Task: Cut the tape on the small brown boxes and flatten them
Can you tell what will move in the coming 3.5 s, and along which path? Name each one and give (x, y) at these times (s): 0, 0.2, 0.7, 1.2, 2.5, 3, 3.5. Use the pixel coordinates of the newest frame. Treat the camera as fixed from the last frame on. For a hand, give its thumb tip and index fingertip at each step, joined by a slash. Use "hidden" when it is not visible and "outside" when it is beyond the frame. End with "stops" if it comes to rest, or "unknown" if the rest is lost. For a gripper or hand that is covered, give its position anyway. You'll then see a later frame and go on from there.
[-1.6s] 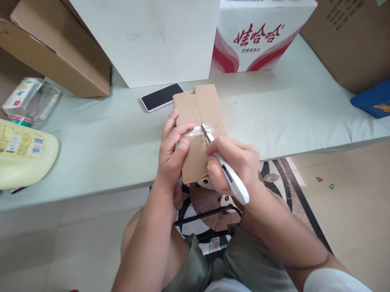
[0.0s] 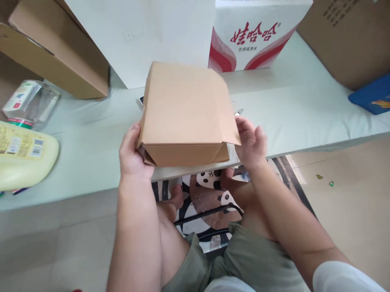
small brown cardboard box: (188, 115) (194, 121) (192, 121) (189, 121) (187, 141) (164, 134) (193, 164)
left hand: (138, 123)/(144, 127) (144, 124)/(143, 129) (154, 129)/(149, 118) (163, 133)/(147, 117) (148, 130)/(145, 143) (118, 132)/(125, 138) (155, 127)/(163, 141)
right hand: (253, 125)/(226, 121) (236, 148)/(226, 111) (219, 140)/(225, 114) (233, 129)/(224, 119) (255, 127)/(243, 135) (238, 127)/(234, 134) (239, 131)/(225, 129)

